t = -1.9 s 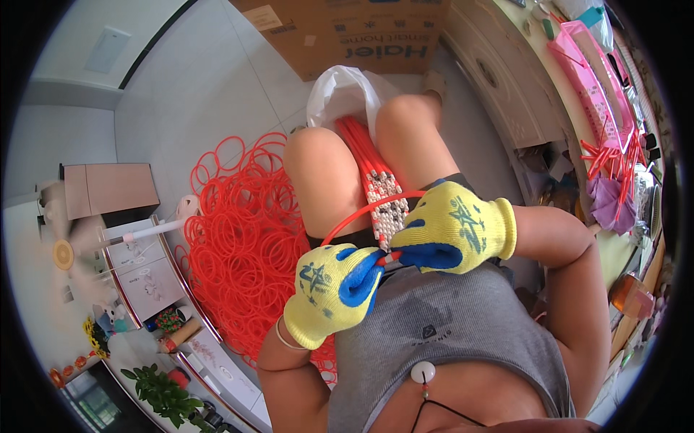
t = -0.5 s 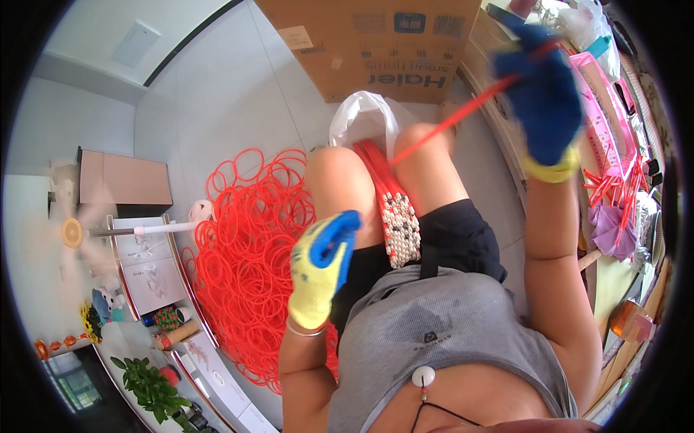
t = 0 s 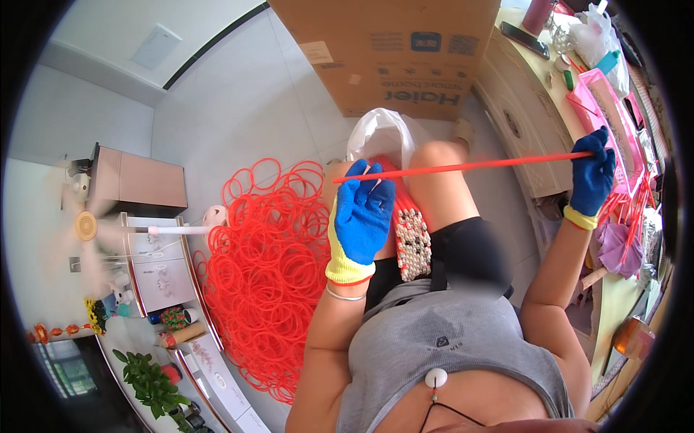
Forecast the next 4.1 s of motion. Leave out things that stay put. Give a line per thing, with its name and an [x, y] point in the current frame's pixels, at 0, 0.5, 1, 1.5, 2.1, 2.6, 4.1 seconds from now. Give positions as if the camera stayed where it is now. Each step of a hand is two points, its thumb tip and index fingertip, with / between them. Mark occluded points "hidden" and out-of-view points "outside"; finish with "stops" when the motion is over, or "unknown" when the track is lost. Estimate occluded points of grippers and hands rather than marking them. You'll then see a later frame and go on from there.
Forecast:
red plastic tube: [466, 166] [464, 159] [434, 176] [400, 181] [412, 195] [425, 215] [405, 220]
left hand: [341, 188]/[360, 167] [294, 206]/[305, 186] [292, 210]/[302, 189] [256, 223]/[252, 204] [245, 227]/[244, 219] [246, 242]/[265, 259] [406, 280]/[406, 271]
right hand: [609, 152]/[603, 130] [572, 139]/[568, 119] [570, 134]/[558, 112] [547, 127]/[541, 104] [554, 130]/[552, 114] [558, 136]/[560, 131] [428, 287]/[409, 264]

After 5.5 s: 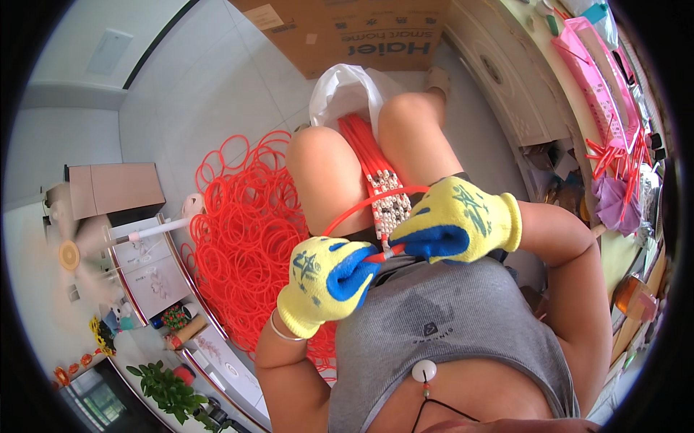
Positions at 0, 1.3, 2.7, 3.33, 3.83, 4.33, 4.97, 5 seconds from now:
red plastic tube: hidden hidden [380, 150] [373, 129] [378, 193] [380, 207] [380, 203] [380, 201]
left hand: [369, 268]/[368, 251] [264, 260]/[251, 249] [202, 199]/[211, 218] [210, 212]/[204, 193] [209, 229]/[238, 242] [370, 286]/[368, 273] [375, 277]/[376, 265] [375, 277]/[376, 265]
right hand: [428, 259]/[400, 244] [392, 169]/[380, 166] [525, 76]/[520, 58] [522, 76]/[504, 53] [538, 84]/[531, 77] [438, 278]/[411, 247] [431, 276]/[409, 257] [430, 275]/[408, 256]

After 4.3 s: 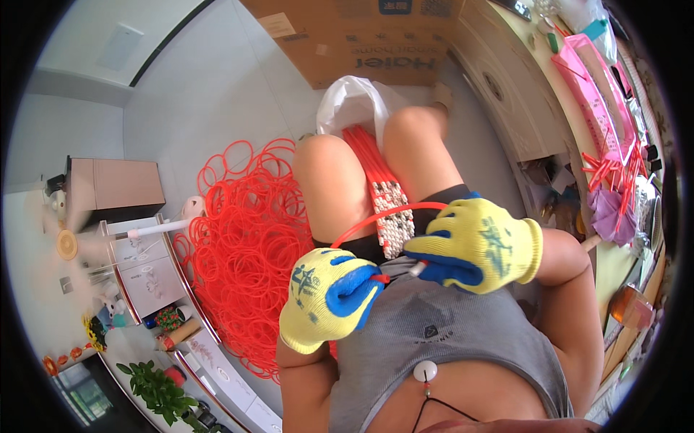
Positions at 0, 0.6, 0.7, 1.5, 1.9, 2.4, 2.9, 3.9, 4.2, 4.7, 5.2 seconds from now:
red plastic tube: [385, 212] [384, 209] [384, 208] [373, 220] [364, 223] [239, 246] hidden hidden hidden hidden hidden
red plastic tube: hidden hidden hidden hidden hidden hidden hidden [409, 127] [501, 96] [455, 108] [444, 116]
left hand: [373, 288]/[372, 275] [377, 281]/[378, 269] [377, 281]/[379, 268] [379, 285]/[382, 270] [376, 283]/[380, 268] [236, 291]/[218, 279] [287, 252]/[276, 239] [351, 223]/[350, 206] [373, 210]/[392, 187] [262, 184]/[270, 163] [262, 202]/[270, 183]
right hand: [439, 281]/[414, 250] [431, 280]/[411, 262] [430, 280]/[409, 261] [421, 281]/[394, 269] [414, 280]/[387, 264] [394, 177]/[375, 168] [395, 193]/[373, 183] [457, 114]/[442, 107] unknown

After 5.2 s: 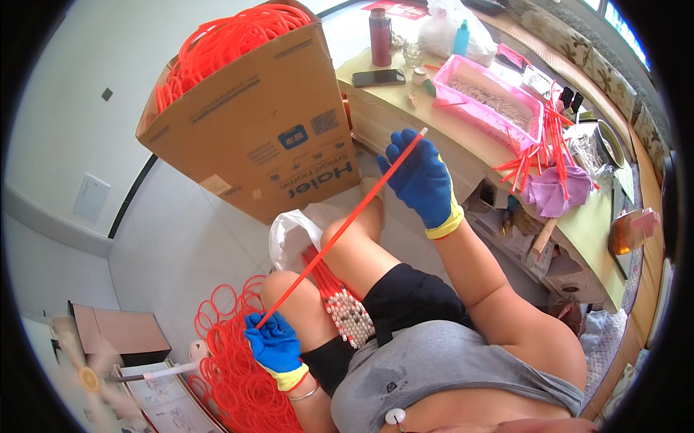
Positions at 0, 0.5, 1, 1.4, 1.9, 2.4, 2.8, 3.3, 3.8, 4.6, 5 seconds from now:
red plastic tube: [343, 228] [330, 243] [344, 239] [322, 273] [321, 327] [317, 307] [322, 308] [321, 307] [320, 319] [231, 351] hidden
left hand: [246, 333]/[247, 318] [250, 327]/[249, 312] [246, 333]/[248, 316] [232, 339]/[228, 326] [278, 432]/[281, 427] [343, 366]/[336, 358] [347, 365]/[342, 353] [343, 355]/[340, 349] [341, 366]/[337, 358] [247, 396]/[235, 390] [277, 360]/[267, 351]
right hand: [432, 145]/[408, 132] [439, 141]/[416, 133] [439, 148]/[417, 141] [435, 147]/[428, 146] [497, 242]/[478, 268] [375, 355]/[354, 346] [379, 351]/[351, 344] [372, 348]/[346, 336] [382, 348]/[357, 350] [351, 274]/[331, 273] [340, 278]/[325, 278]

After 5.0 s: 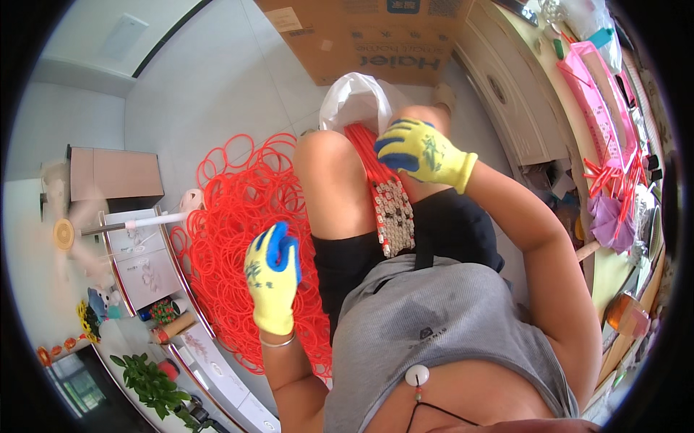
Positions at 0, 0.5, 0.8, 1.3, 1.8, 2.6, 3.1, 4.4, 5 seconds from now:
red plastic tube: hidden hidden [377, 131] [444, 151] [408, 141] [406, 202] [398, 217] [387, 206] [381, 223]
left hand: [287, 241]/[280, 226] [336, 221]/[333, 204] [333, 219]/[327, 205] [285, 185]/[293, 141] [243, 202]/[247, 179] [198, 230]/[230, 249] [378, 283]/[377, 271] [383, 276]/[385, 263] [373, 272]/[374, 260]
right hand: [399, 170]/[384, 161] [402, 184]/[383, 173] [413, 146]/[393, 118] [625, 123]/[618, 100] [562, 125]/[552, 98] [572, 110]/[573, 127] [441, 271]/[422, 257] [424, 267]/[401, 250] [429, 270]/[402, 257]

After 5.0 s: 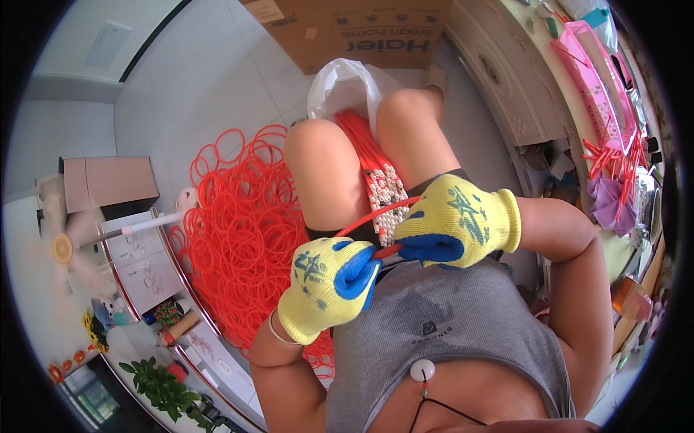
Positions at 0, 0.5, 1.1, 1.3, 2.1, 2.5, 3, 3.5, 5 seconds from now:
red plastic tube: [375, 213] [338, 172] [221, 245] hidden hidden hidden hidden hidden hidden
red plastic tube: hidden hidden hidden hidden [443, 110] [403, 162] [390, 204] [388, 201] [375, 210]
left hand: [369, 265]/[370, 253] [288, 223]/[308, 223] [220, 269]/[222, 275] [237, 261]/[238, 261] [290, 160]/[308, 123] [187, 214]/[202, 234] [375, 278]/[375, 265] [382, 276]/[383, 259] [374, 274]/[377, 257]
right hand: [427, 261]/[398, 248] [396, 174]/[366, 148] [393, 163]/[376, 156] [386, 163]/[377, 160] [612, 99]/[607, 73] [554, 71]/[553, 61] [438, 260]/[417, 240] [429, 265]/[407, 249] [428, 267]/[406, 259]

